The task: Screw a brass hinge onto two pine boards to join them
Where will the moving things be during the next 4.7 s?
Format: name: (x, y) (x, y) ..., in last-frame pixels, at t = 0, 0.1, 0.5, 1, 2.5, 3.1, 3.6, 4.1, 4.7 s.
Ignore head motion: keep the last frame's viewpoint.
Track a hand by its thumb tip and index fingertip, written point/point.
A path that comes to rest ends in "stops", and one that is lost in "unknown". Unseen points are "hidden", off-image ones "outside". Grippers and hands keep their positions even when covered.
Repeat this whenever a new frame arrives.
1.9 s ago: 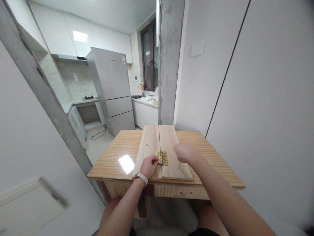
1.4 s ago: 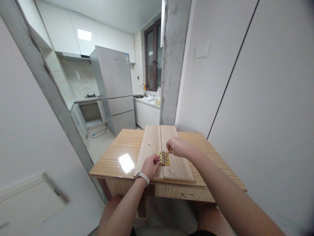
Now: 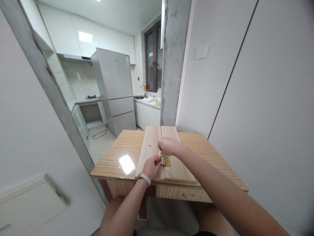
left hand: (161, 163)/(162, 162) (161, 163)/(162, 162) (162, 162)/(162, 163) (164, 166)/(162, 162) (167, 171)/(161, 157) stops

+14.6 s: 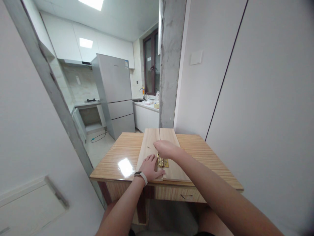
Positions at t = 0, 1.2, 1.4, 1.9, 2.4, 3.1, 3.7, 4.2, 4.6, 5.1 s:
right hand: (160, 155)/(158, 150) (159, 154)/(157, 151) (158, 150)/(159, 150) (159, 155)/(156, 151) (155, 151)/(157, 148) (157, 150)/(159, 149) (162, 155)/(158, 150) (157, 152)/(158, 149) (161, 155)/(158, 151) (155, 152)/(158, 149)

